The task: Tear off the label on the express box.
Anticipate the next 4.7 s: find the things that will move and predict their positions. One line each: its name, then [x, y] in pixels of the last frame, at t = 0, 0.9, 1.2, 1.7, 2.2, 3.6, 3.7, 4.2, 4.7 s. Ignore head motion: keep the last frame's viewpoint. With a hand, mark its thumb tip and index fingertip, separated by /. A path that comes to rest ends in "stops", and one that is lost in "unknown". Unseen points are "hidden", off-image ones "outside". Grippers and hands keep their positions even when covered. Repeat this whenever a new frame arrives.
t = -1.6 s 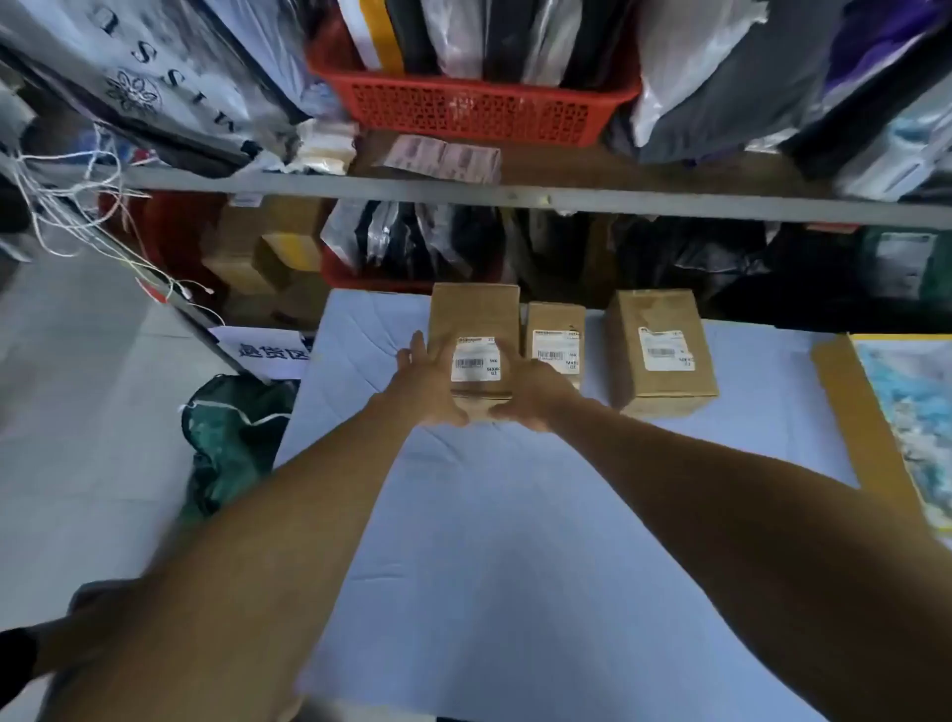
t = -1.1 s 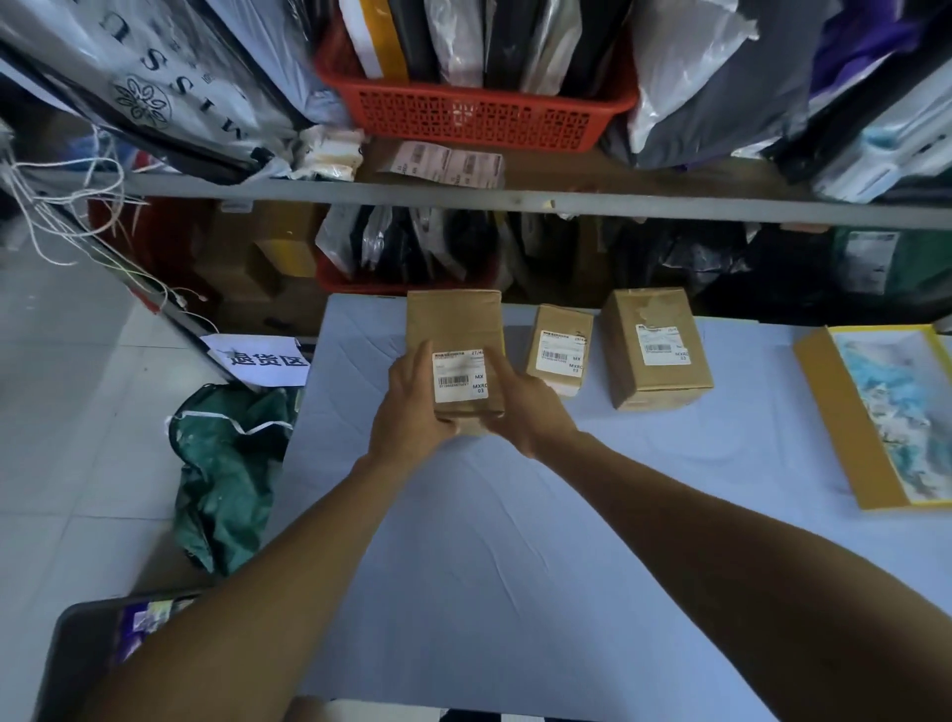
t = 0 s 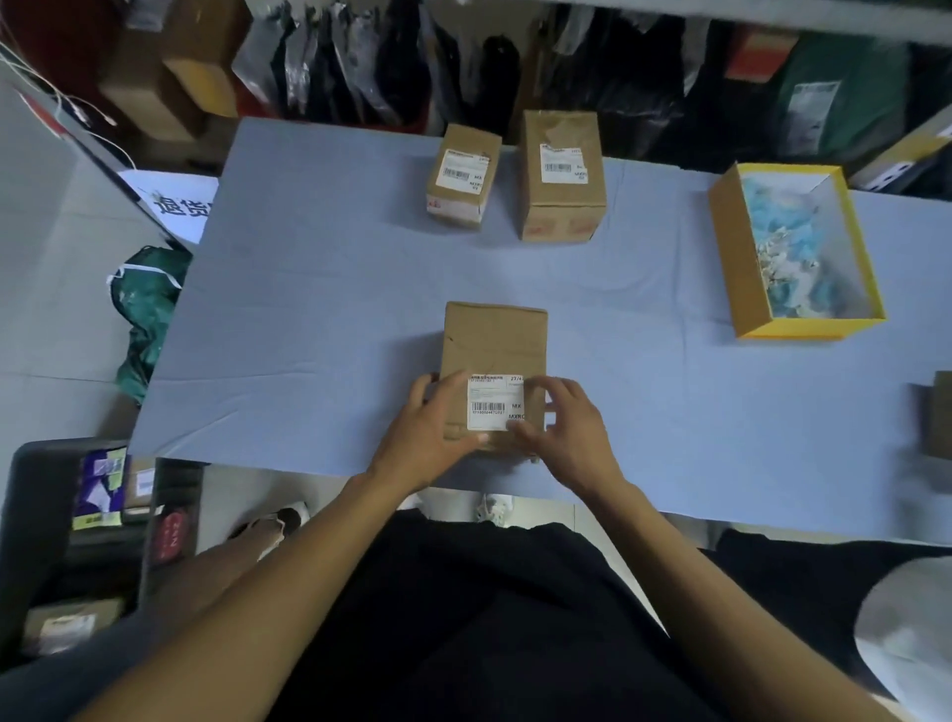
left hand: [485, 435]/[468, 369] [485, 434]/[477, 356] [485, 434]/[475, 356] [485, 434]/[477, 356] [484, 435]/[479, 357] [483, 434]/[474, 353] [484, 433]/[475, 353] [483, 433]/[474, 354] [483, 432]/[466, 344]
right hand: [510, 422]/[526, 382] [514, 408]/[515, 381] [515, 408]/[511, 385] [517, 404]/[515, 373] [516, 407]/[512, 374] [506, 376]/[510, 383] [512, 378]/[515, 367] [507, 389]/[511, 371] [504, 385]/[503, 382]

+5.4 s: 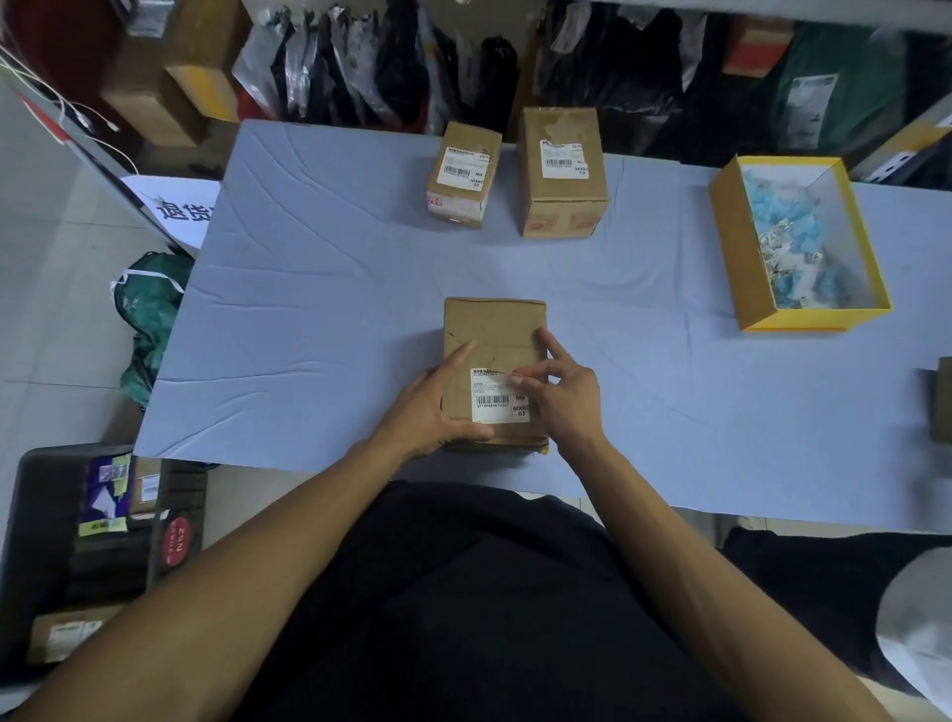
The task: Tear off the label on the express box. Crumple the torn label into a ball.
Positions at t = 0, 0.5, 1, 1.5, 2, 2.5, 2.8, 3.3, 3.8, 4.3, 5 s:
large brown cardboard express box: [495, 372] [496, 373] [495, 373] [495, 372] [495, 373] [494, 373] [495, 373] [494, 374] [489, 366] [491, 352] [484, 372]
white barcode shipping label: [500, 396] [500, 397] [499, 396] [499, 396] [499, 397] [499, 397] [499, 395] [513, 364] [466, 281] [497, 248] [550, 289]
left hand: [493, 434]/[472, 339] [492, 433]/[473, 339] [493, 433]/[474, 339] [493, 432]/[473, 339] [495, 434]/[474, 339] [494, 433]/[475, 339] [494, 433]/[475, 340] [492, 430]/[474, 340] [466, 396]/[481, 335] [499, 417]/[445, 333] [472, 376]/[492, 327]
right hand: [513, 379]/[513, 378] [515, 379]/[516, 378] [514, 376]/[517, 379] [514, 377]/[519, 383] [512, 376]/[517, 384] [514, 376]/[516, 384] [518, 374]/[520, 383] [533, 344]/[531, 350] [481, 396]/[471, 282] [470, 372]/[503, 263] [487, 377]/[555, 303]

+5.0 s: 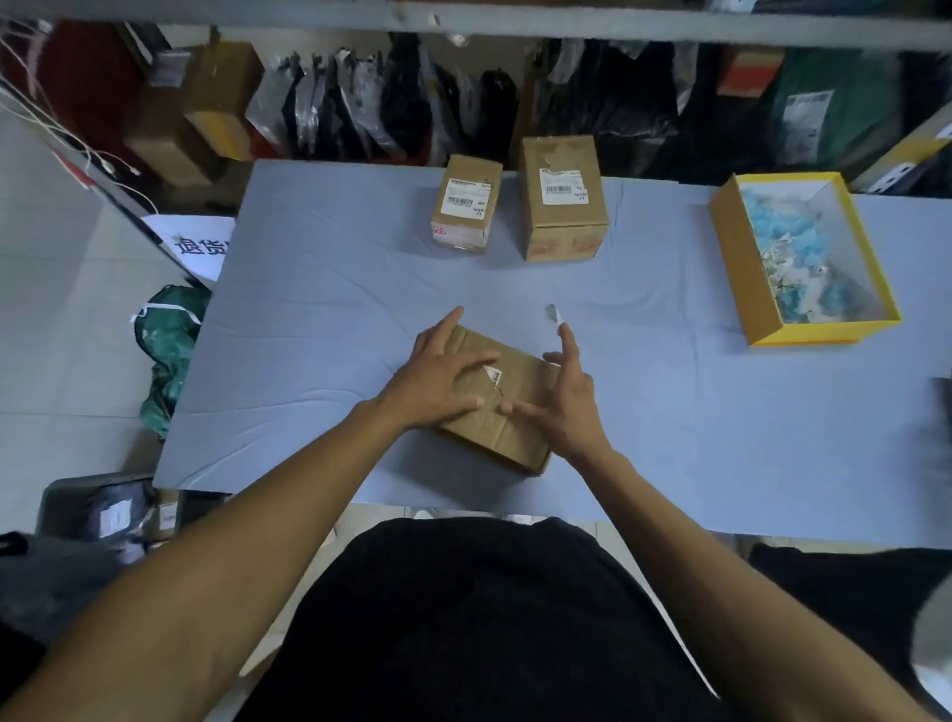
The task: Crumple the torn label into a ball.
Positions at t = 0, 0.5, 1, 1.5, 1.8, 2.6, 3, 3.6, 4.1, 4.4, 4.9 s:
large brown cardboard express box: [491, 397] [496, 401] [497, 399] [496, 400] [505, 391] [512, 391] stops
white barcode shipping label: [553, 314] [556, 317] [554, 317] [551, 317] [551, 291] [555, 303] [554, 306] [554, 315] stops
left hand: [479, 402]/[497, 353] [488, 401]/[501, 372] [488, 402]/[500, 374] [487, 401]/[496, 372] [487, 407]/[489, 366] [493, 408]/[494, 372] [496, 411]/[493, 374] [497, 414]/[493, 382] [494, 380]/[486, 383] stops
right hand: [495, 403]/[559, 327] [497, 402]/[561, 328] [496, 401]/[561, 327] [497, 401]/[559, 326] [511, 384]/[565, 299] [519, 377]/[561, 313] [509, 387]/[561, 314] [495, 414]/[560, 325] stops

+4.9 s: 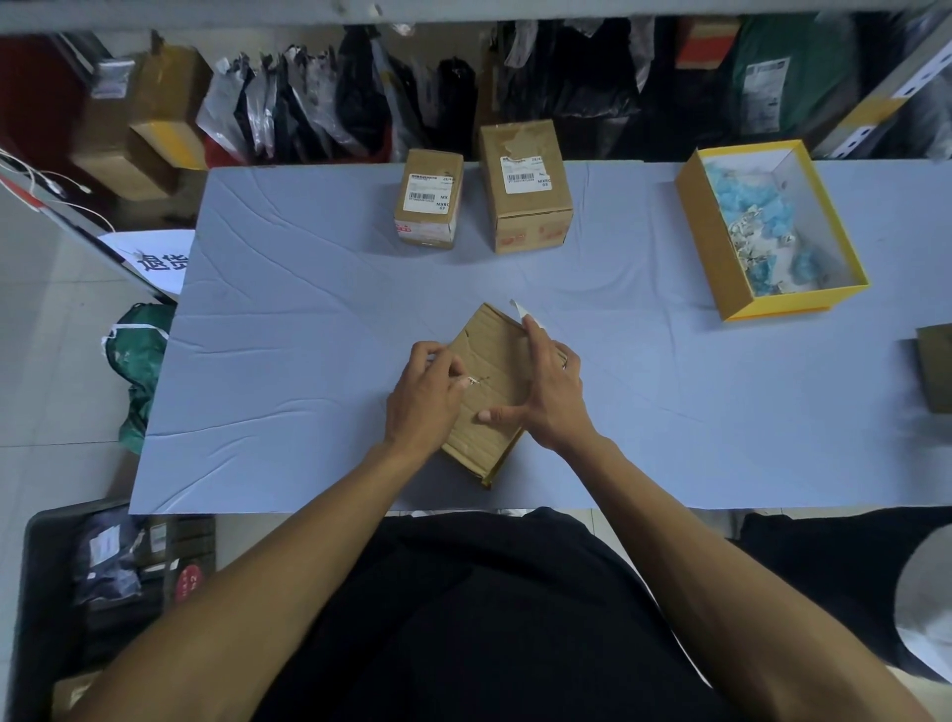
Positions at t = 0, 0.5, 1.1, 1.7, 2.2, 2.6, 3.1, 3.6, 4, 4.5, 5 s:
large brown cardboard express box: [488, 392] [488, 391] [488, 390] [480, 394] [472, 389] [469, 390] [464, 388] [460, 387] [470, 391] [468, 386] [473, 377]
white barcode shipping label: [524, 313] [524, 313] [521, 313] [508, 326] [524, 332] [527, 334] [525, 331] [529, 314] [530, 328] [524, 324] [509, 312]
left hand: [463, 377]/[457, 376] [455, 378]/[451, 372] [451, 378]/[452, 367] [459, 388]/[452, 386] [455, 387]/[451, 386] [451, 389]/[448, 387] [452, 381]/[447, 382] [443, 378]/[411, 299] [472, 473]/[433, 342] [479, 452]/[429, 328] [473, 425]/[411, 332]
right hand: [470, 411]/[528, 318] [471, 410]/[528, 319] [471, 410]/[527, 320] [471, 439]/[510, 329] [459, 446]/[516, 336] [461, 449]/[520, 337] [461, 447]/[519, 338] [464, 427]/[525, 316] [468, 447]/[529, 327] [471, 445]/[525, 327] [456, 414]/[510, 319]

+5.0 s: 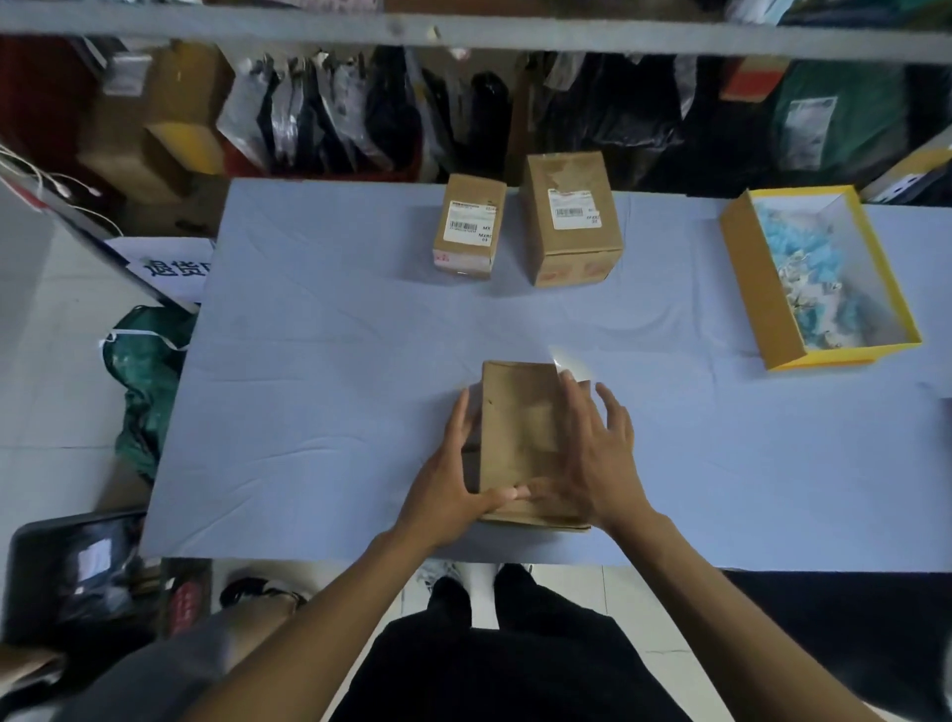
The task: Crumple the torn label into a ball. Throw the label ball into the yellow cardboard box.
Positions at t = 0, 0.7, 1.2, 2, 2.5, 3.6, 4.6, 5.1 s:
white barcode shipping label: [568, 368] [534, 281] [558, 325] [548, 343] [554, 279] [537, 267] [538, 264] [517, 268]
left hand: [529, 492]/[462, 385] [523, 374]/[490, 310] [542, 413]/[512, 306] [538, 470]/[515, 342] [517, 341]/[502, 310] [510, 212]/[513, 214] [518, 252]/[520, 242] [515, 245]/[498, 262]
right hand: [508, 476]/[566, 373] [513, 367]/[549, 288] [531, 425]/[565, 329] [531, 463]/[554, 347] [549, 347]/[565, 288] [534, 226]/[533, 227] [551, 240]/[533, 240] [533, 244]/[514, 237]

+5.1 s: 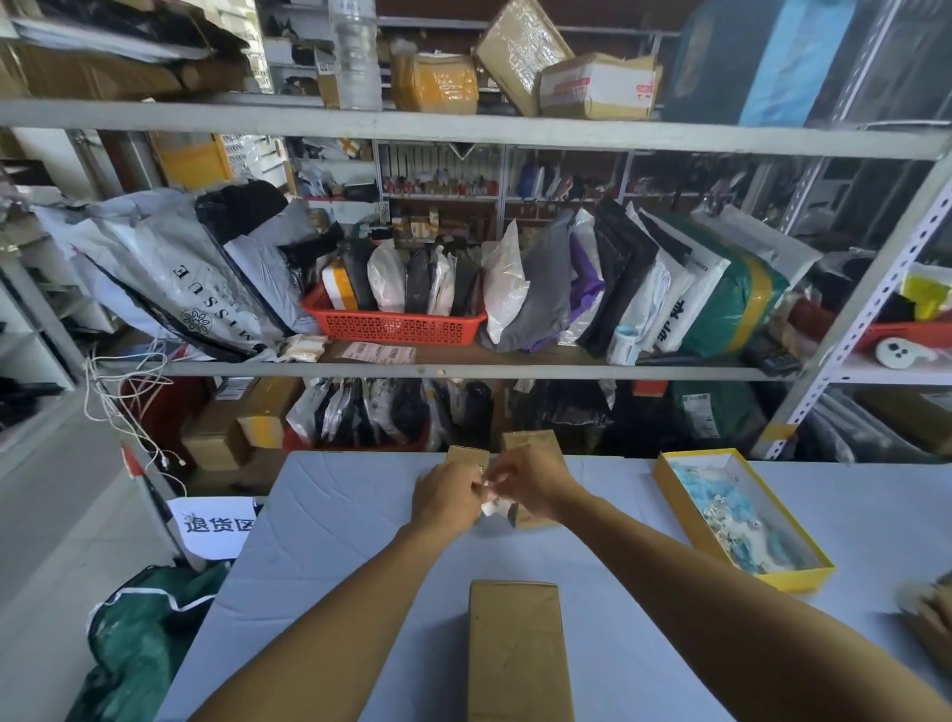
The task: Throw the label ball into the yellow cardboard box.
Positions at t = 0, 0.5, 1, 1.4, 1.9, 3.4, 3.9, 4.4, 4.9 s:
white barcode shipping label: [489, 499] [500, 477] [491, 479] [493, 483] [499, 477] [539, 485] [634, 501] hidden hidden
left hand: [487, 485]/[477, 494] [502, 477]/[499, 472] [483, 472]/[490, 475] [490, 466]/[492, 466] [494, 475]/[499, 474] [547, 492]/[545, 489] [627, 493]/[631, 500] [726, 482]/[738, 492] [777, 490]/[774, 478]
right hand: [498, 484]/[487, 480] [519, 464]/[510, 472] [500, 478]/[499, 480] [518, 471]/[511, 479] [502, 472]/[505, 473] [548, 489]/[566, 483] [701, 504]/[707, 484] [798, 519]/[801, 508] [813, 503]/[812, 495]

